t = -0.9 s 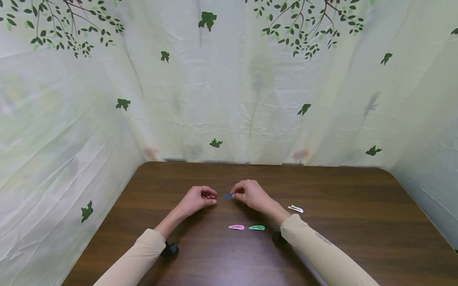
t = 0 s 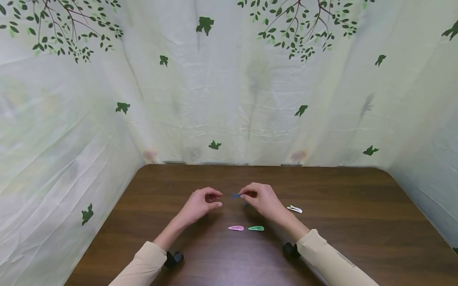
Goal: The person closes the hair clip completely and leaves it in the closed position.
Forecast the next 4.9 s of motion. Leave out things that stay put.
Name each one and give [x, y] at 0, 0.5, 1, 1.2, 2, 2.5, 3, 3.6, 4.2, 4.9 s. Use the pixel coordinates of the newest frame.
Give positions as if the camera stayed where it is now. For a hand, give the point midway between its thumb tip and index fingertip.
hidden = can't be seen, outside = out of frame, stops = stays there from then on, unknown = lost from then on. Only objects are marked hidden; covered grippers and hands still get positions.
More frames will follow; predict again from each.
blue snap hair clip: [237, 195] [246, 200] [251, 206] [255, 211] [259, 219] [259, 222] [255, 226] [255, 229] stops
left hand: [215, 200] [223, 202] [231, 209] [233, 214] [238, 223] [244, 226] [247, 228] [246, 231] [243, 236] [243, 234]
right hand: [233, 196] [242, 200] [248, 207] [251, 212] [257, 221] [257, 224] [255, 227] [254, 231] [253, 235] [252, 230]

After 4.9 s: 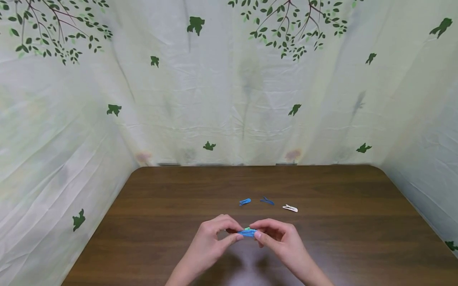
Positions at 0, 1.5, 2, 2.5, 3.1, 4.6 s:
blue snap hair clip: [248, 234] [262, 229] [271, 226] [275, 225] [276, 224] [275, 228]
left hand: [238, 236] [249, 231] [258, 228] [262, 226] [263, 226] [257, 221]
right hand: [246, 231] [258, 231] [268, 228] [272, 226] [273, 226] [268, 220]

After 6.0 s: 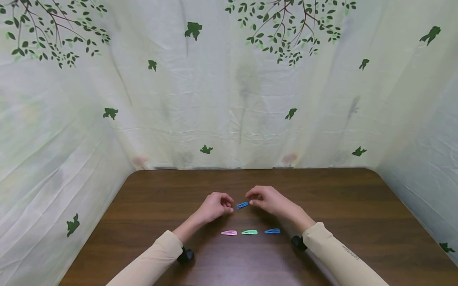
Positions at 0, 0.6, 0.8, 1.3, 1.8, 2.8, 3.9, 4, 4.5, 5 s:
blue snap hair clip: [243, 205] [242, 205] [242, 205] [242, 206] [243, 206] [245, 201] [252, 207] [253, 209] [255, 217] [255, 224]
left hand: [226, 207] [226, 207] [226, 207] [226, 207] [226, 208] [224, 203] [229, 208] [229, 210] [231, 219] [232, 228]
right hand: [241, 200] [239, 201] [238, 203] [238, 205] [238, 206] [241, 200] [249, 207] [249, 209] [253, 218] [255, 224]

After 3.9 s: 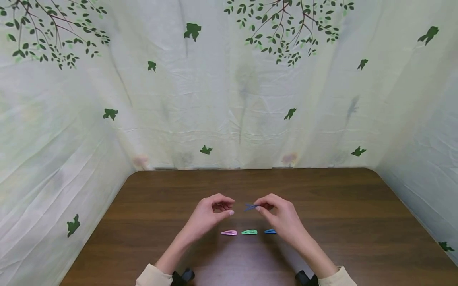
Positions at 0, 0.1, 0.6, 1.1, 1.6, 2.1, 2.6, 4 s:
blue snap hair clip: [251, 207] [252, 209] [255, 217] [254, 223] [252, 225] [249, 229] [248, 230] [247, 236]
left hand: [228, 208] [229, 210] [231, 219] [232, 228] [236, 229] [240, 233] [238, 232] [237, 238]
right hand: [249, 207] [249, 209] [252, 218] [254, 224] [251, 227] [248, 230] [247, 231] [246, 234]

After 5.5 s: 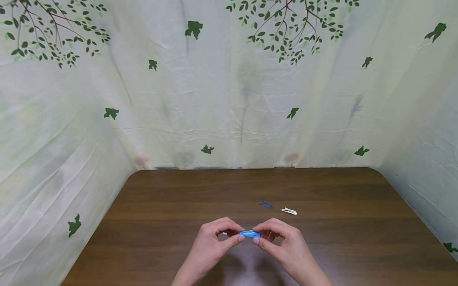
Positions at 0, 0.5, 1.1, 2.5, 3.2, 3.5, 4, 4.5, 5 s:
blue snap hair clip: [250, 234] [248, 235] [241, 242] [231, 246] stops
left hand: [238, 236] [236, 237] [231, 243] [219, 249] [218, 248] [218, 249] [215, 244] [221, 226] [230, 215]
right hand: [247, 237] [245, 238] [238, 245] [230, 250] [229, 250] [229, 249] [237, 247] [250, 236] [266, 222]

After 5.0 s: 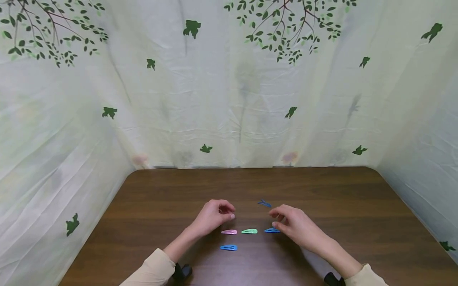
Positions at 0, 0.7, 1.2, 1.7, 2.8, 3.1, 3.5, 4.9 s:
blue snap hair clip: [265, 204] [265, 204] [265, 204] [265, 204] [263, 202] [262, 200] [264, 198] [256, 215]
left hand: [228, 214] [237, 204] [243, 202] [244, 203] [239, 206] [238, 205] [235, 202] [236, 220]
right hand: [264, 221] [266, 205] [263, 204] [260, 206] [260, 203] [259, 202] [260, 200] [254, 215]

